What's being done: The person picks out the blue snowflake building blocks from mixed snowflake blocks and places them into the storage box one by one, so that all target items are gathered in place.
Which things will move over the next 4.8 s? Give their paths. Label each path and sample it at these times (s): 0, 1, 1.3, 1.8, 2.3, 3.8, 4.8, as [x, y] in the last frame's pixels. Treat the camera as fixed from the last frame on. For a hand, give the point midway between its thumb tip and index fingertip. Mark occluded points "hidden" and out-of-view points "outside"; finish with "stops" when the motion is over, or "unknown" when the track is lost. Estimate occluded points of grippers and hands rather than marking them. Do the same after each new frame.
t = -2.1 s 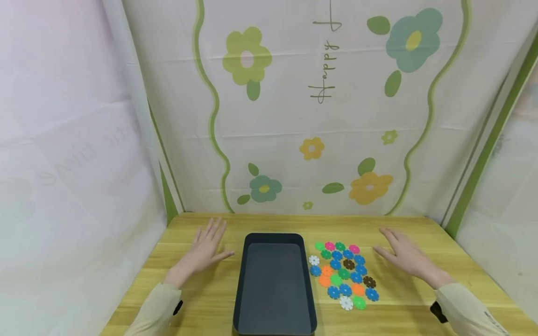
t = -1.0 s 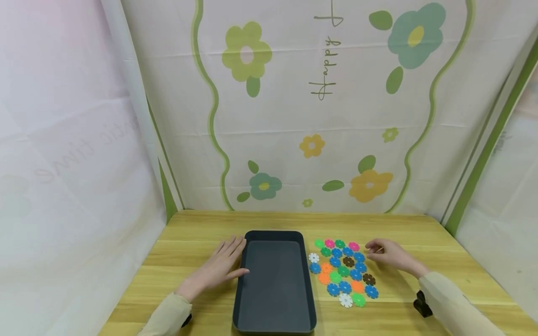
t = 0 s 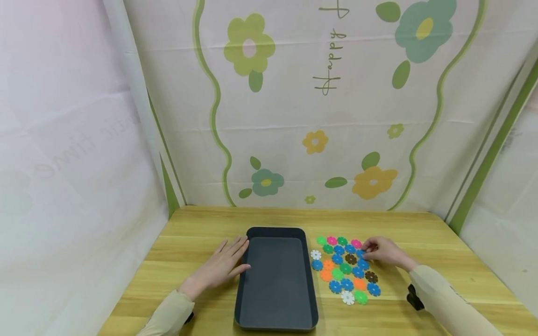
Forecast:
blue snowflake block: [361, 254] [362, 253] [362, 253] [362, 253] [355, 254] [310, 264] [272, 292]
right hand: [365, 258] [366, 256] [367, 254] [368, 254] [360, 254] [314, 263] [275, 291]

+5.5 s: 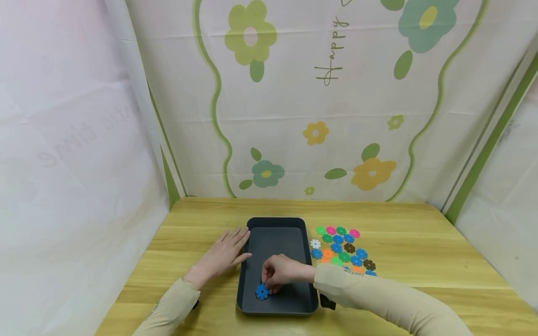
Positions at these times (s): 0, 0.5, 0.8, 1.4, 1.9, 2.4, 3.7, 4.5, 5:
right hand: [265, 289] [265, 290] [265, 290] [266, 289] [282, 277] [312, 261] [365, 253] stops

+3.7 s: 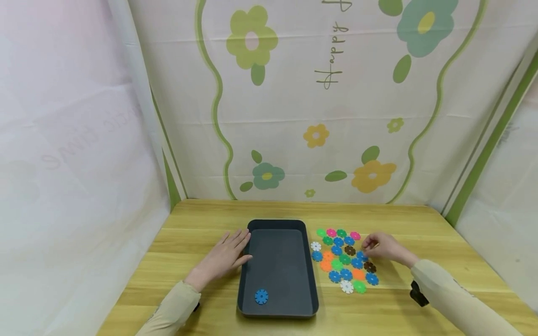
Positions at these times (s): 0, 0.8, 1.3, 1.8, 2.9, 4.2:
blue snowflake block: [362, 256] [362, 254] [361, 252] [355, 249] [295, 246] [261, 279]
right hand: [366, 255] [365, 259] [366, 257] [359, 248] [298, 245] [264, 277]

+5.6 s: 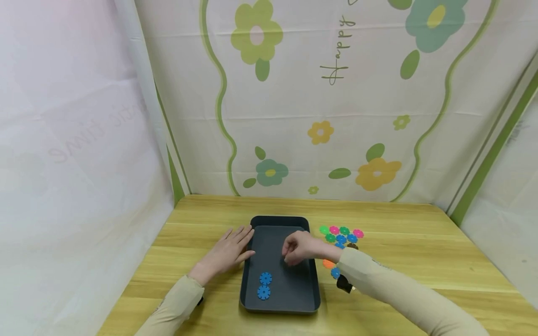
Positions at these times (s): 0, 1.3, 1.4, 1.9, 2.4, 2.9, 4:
right hand: [285, 261] [360, 249] [360, 248] [359, 246] [356, 243] [355, 243] [347, 236]

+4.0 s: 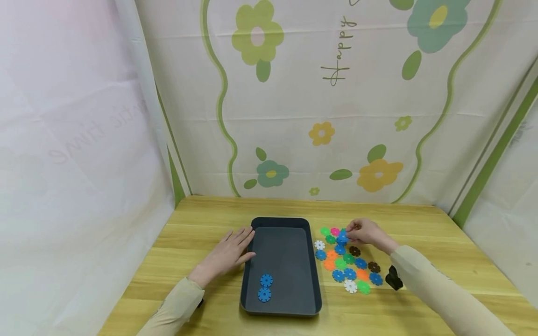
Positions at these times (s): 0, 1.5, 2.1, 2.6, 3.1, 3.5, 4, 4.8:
blue snowflake block: [343, 237] [285, 248] [269, 260] [267, 264] stops
right hand: [348, 238] [289, 248] [272, 260] [269, 264] [269, 266] [269, 266] [271, 262] [319, 243]

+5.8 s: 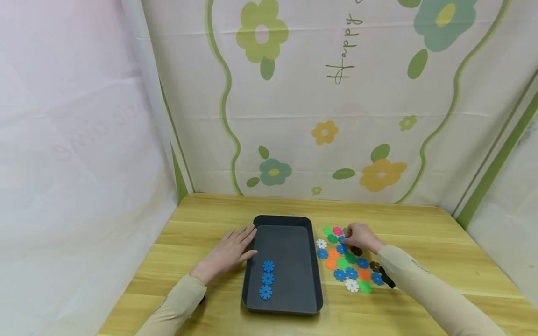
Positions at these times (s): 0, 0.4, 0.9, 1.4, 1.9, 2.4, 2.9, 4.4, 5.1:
blue snowflake block: [342, 240] [343, 239] [345, 240] [337, 237] [314, 234] [287, 239] [270, 250] [269, 254] [270, 255]
right hand: [348, 244] [347, 243] [350, 240] [341, 236] [318, 233] [291, 239] [273, 249] [270, 251] [280, 243]

